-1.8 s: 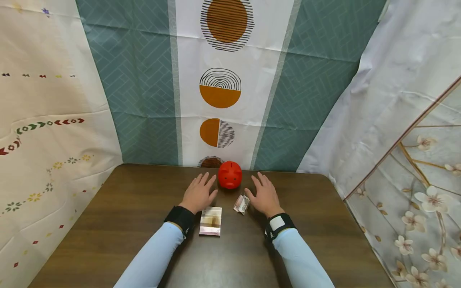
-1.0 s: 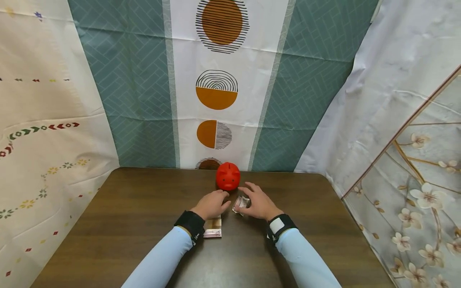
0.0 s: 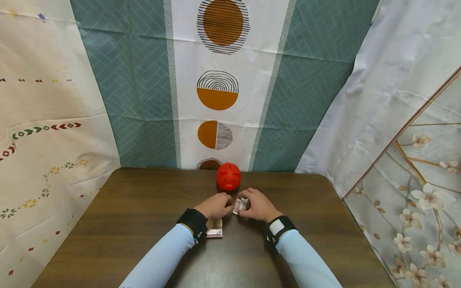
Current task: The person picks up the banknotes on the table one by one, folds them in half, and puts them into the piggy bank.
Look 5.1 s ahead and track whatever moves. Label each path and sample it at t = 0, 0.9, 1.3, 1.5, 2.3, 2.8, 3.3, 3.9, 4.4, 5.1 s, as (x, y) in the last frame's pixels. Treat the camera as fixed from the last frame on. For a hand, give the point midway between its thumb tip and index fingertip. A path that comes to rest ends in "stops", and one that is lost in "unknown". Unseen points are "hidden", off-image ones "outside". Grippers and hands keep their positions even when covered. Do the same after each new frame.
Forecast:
paper 20 banknote: (241, 206) (236, 195) (234, 193) (231, 193) (235, 193) (240, 200) (235, 196) (236, 195) (238, 192) (237, 198)
left hand: (230, 207) (232, 195) (226, 191) (221, 190) (219, 198) (217, 204) (212, 201) (212, 199) stops
right hand: (236, 204) (237, 189) (237, 188) (233, 191) (243, 192) (253, 201) (250, 197) (254, 194) stops

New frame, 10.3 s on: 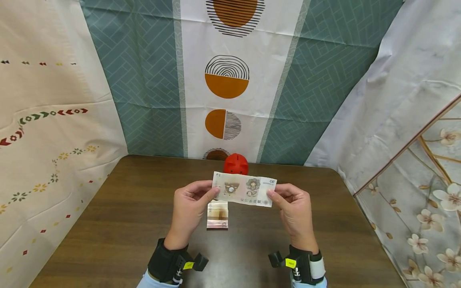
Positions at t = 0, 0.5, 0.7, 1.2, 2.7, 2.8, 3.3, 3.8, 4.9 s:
paper 20 banknote: (243, 190) (243, 189) (243, 190) (246, 189) (244, 209) stops
left hand: (215, 187) (214, 187) (214, 184) (228, 172) (240, 203) (239, 202) (238, 199) stops
right hand: (269, 189) (267, 191) (266, 193) (265, 194) (251, 197) (249, 197) (242, 196) stops

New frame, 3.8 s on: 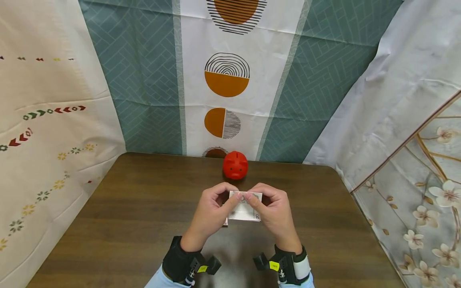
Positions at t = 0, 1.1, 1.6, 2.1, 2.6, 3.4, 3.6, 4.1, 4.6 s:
right hand: (243, 196) (245, 196) (247, 195) (251, 195) (253, 195) (253, 195) (254, 194) (252, 195) (250, 197)

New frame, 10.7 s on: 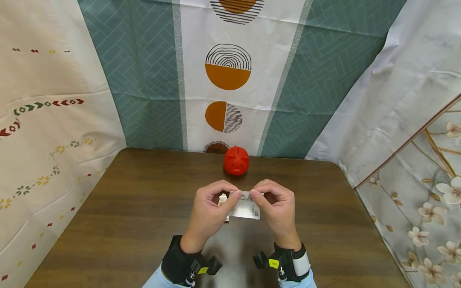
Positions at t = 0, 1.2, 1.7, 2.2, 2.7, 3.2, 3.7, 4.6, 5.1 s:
paper 20 banknote: (245, 205) (242, 201) (244, 205) (244, 206) (246, 207) (246, 208) (241, 192) (245, 198) (244, 201)

